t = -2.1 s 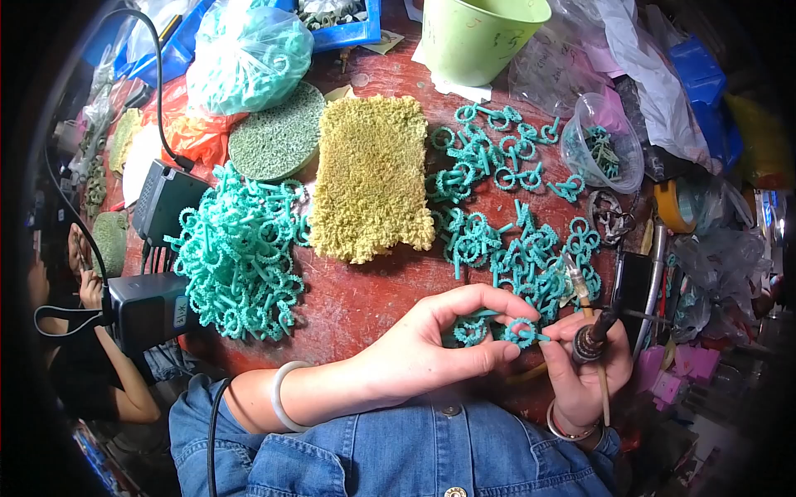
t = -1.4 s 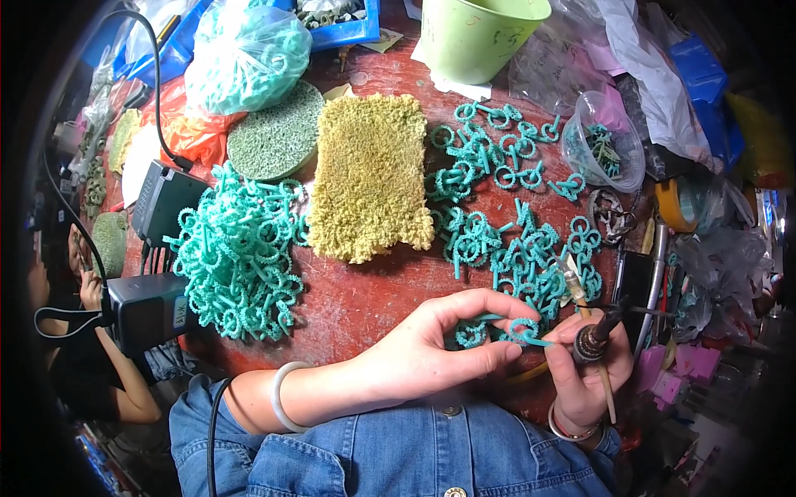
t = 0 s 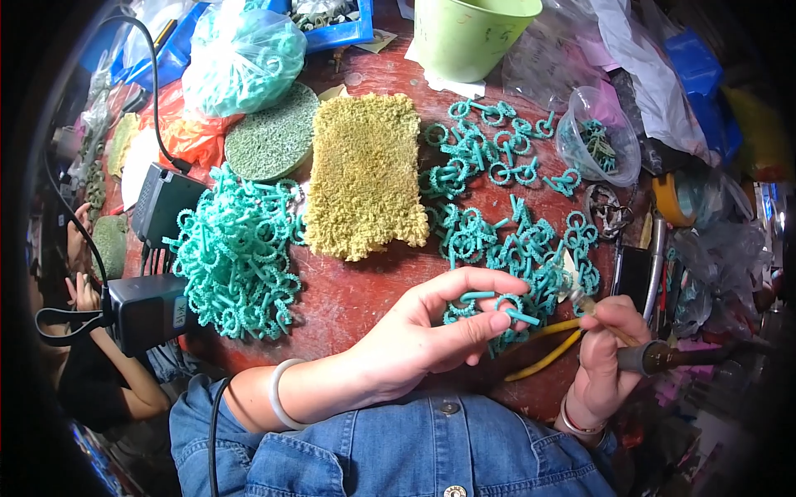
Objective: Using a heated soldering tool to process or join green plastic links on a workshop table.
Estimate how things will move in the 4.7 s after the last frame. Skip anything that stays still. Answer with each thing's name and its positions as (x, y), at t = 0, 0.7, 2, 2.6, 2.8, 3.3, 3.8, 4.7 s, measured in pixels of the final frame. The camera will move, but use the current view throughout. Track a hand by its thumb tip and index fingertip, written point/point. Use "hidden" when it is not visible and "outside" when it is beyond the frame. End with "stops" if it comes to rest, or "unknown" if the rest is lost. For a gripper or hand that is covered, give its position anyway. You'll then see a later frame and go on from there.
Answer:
dark soldering tool: (659, 357) (640, 371) (611, 376) (630, 361) (642, 343) (640, 339) (631, 326) (578, 313)
thin wooden-handled tool: (617, 331) (603, 344) (596, 351) (602, 338) (618, 328) (622, 330) (621, 323) (610, 326)
green plastic ring link: (511, 308) (502, 304) (499, 301) (500, 307) (489, 290) hidden hidden hidden
green plastic ring link: (465, 304) (456, 299) (451, 301) (448, 305) (438, 292) hidden hidden hidden
left hand: (504, 324)/(516, 293) (495, 316)/(498, 288) (493, 314)/(493, 286) (493, 316)/(494, 295) (487, 303)/(488, 275) (210, 218)/(203, 182) (437, 276)/(445, 246) (446, 277)/(466, 252)
right hand: (608, 335)/(605, 309) (583, 337)/(584, 328) (560, 339)/(565, 329) (573, 335)/(579, 322) (592, 325)/(595, 310) (594, 325)/(595, 313) (592, 312)/(591, 301) (568, 319)/(572, 301)

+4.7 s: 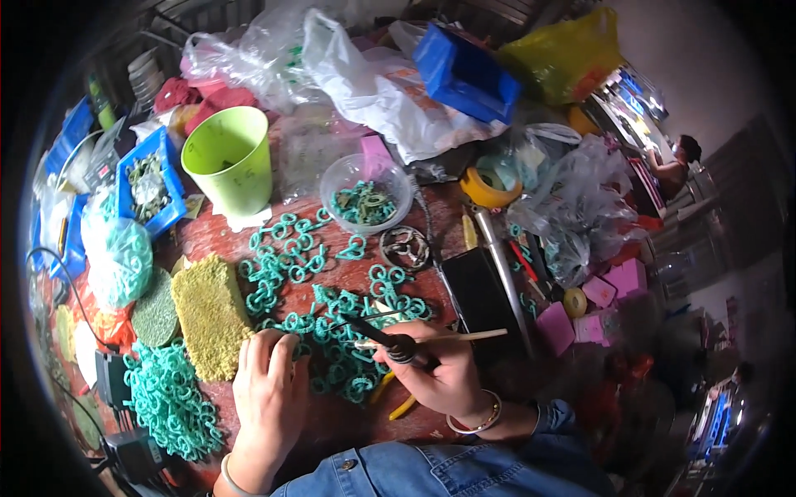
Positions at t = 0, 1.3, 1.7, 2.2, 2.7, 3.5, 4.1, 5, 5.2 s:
dark soldering tool: (396, 345) (359, 373) (358, 377) (401, 356) (372, 366) (365, 374) (379, 374) (383, 367) (404, 360)
thin wooden-handled tool: (435, 339) (422, 366) (425, 368) (446, 359) (432, 366) (428, 371) (433, 369) (439, 367) (445, 362)
green plastic ring link: hidden (349, 395) (353, 392) (361, 373) (347, 379) (344, 385) (347, 385) (347, 381) (360, 377)
left hand: (295, 365)/(292, 343) (342, 415)/(342, 383) (346, 417)/(341, 374) (356, 391)/(342, 356) (351, 398)/(333, 362) (343, 402)/(328, 369) (352, 404)/(335, 367) (347, 401)/(335, 364) (357, 397)/(350, 364)
right hand: (388, 354)/(385, 339) (379, 380)/(368, 354) (379, 386)/(368, 361) (386, 374)/(388, 351) (377, 380)/(377, 357) (376, 382)/(375, 359) (380, 381)/(378, 361) (379, 380)/(378, 358) (385, 377)/(387, 355)

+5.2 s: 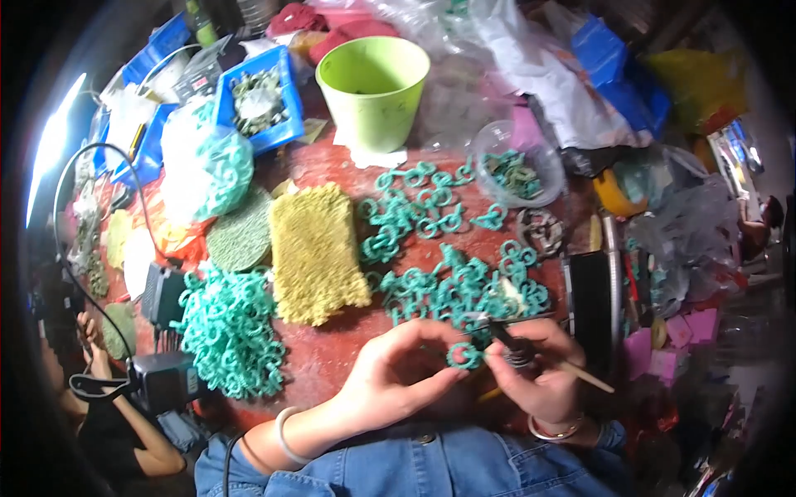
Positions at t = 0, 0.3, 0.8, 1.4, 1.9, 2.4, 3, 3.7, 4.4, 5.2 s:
dark soldering tool: (515, 349) (480, 349) (481, 351) (483, 354) (486, 352) (490, 349) (526, 339) (531, 340) stops
thin wooden-handled tool: (555, 360) (534, 361) (537, 363) (540, 366) (539, 362) (543, 363) (547, 353) stops
green plastic ring link: (464, 357) (446, 358) (449, 361) (449, 361) (450, 359) (449, 359) (462, 354) stops
left hand: (453, 376)/(458, 340) (435, 380)/(435, 333) (435, 375)/(427, 344) (436, 379)/(434, 341) (437, 380)/(434, 340) (444, 378)/(445, 337) (455, 377)/(458, 338) stops

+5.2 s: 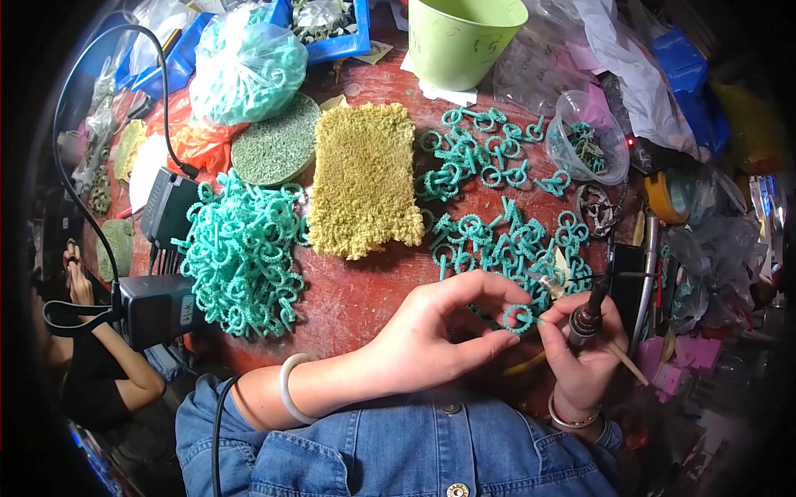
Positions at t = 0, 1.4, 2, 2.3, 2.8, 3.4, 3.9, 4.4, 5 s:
dark soldering tool: (587, 318) (592, 323) (645, 338) (652, 338) (644, 340) (643, 338) (649, 313) (647, 336) (647, 329)
thin wooden-handled tool: (601, 338) (603, 340) (603, 321) stops
left hand: (507, 342)/(521, 301) (505, 340)/(521, 296) (506, 336)/(519, 303) (504, 326)/(517, 293) (505, 331)/(520, 297) stops
right hand: (542, 328)/(564, 306) (543, 328)/(567, 312) (585, 324)/(582, 305) (595, 324)/(589, 316) (590, 327)/(584, 320) (591, 325)/(584, 319) (598, 314)/(586, 313) stops

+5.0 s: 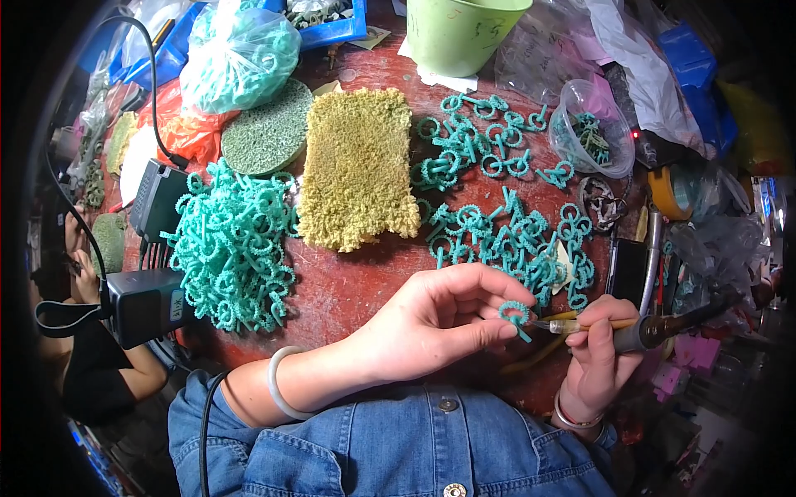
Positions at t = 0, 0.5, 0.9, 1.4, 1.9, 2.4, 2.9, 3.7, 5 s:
dark soldering tool: (652, 331) (651, 336) (664, 323) (647, 348) (637, 360) (632, 364) (617, 377) (627, 373) (618, 379)
thin wooden-handled tool: (604, 324) (604, 328) (614, 321) (605, 332) (605, 338) (605, 340) (603, 350) stops
left hand: (505, 332)/(527, 299) (505, 332)/(524, 297) (505, 329)/(523, 295) (499, 318)/(515, 288) (501, 321)/(515, 287) (503, 315)/(513, 288) (500, 314)/(510, 288) (499, 316)/(516, 287) (498, 320)/(518, 289)
right hand: (603, 319)/(590, 315) (601, 322)/(588, 318) (611, 323)/(596, 316) (591, 329)/(584, 324) (585, 331)/(579, 323) (581, 331)/(579, 324) (572, 334)/(575, 327) (578, 335)/(578, 328) (575, 345)/(573, 333)

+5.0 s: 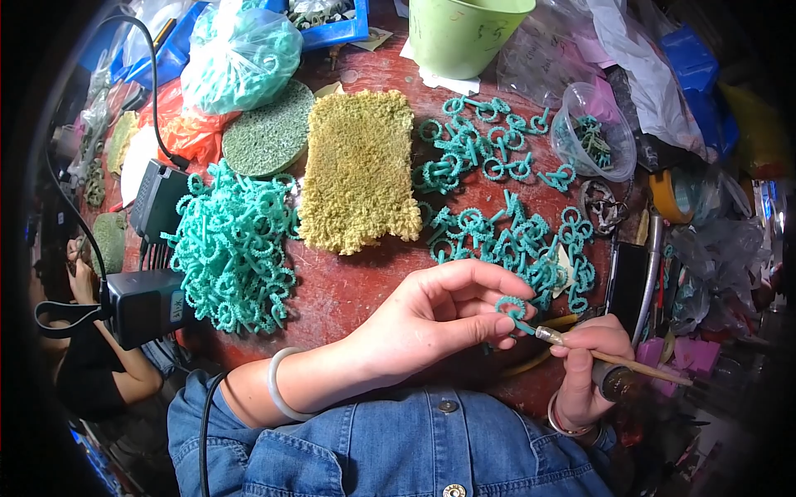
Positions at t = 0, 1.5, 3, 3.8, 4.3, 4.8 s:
dark soldering tool: (618, 383) (622, 388) (641, 377) (622, 383) stops
left hand: (500, 324)/(519, 293) (500, 321)/(515, 294) (497, 305)/(508, 281) (497, 306)/(508, 283) unknown
right hand: (575, 349)/(573, 337) (569, 346)/(576, 337) (592, 339)/(591, 326) (576, 344)/(578, 330) (573, 343)/(574, 331) (571, 339)/(573, 329)

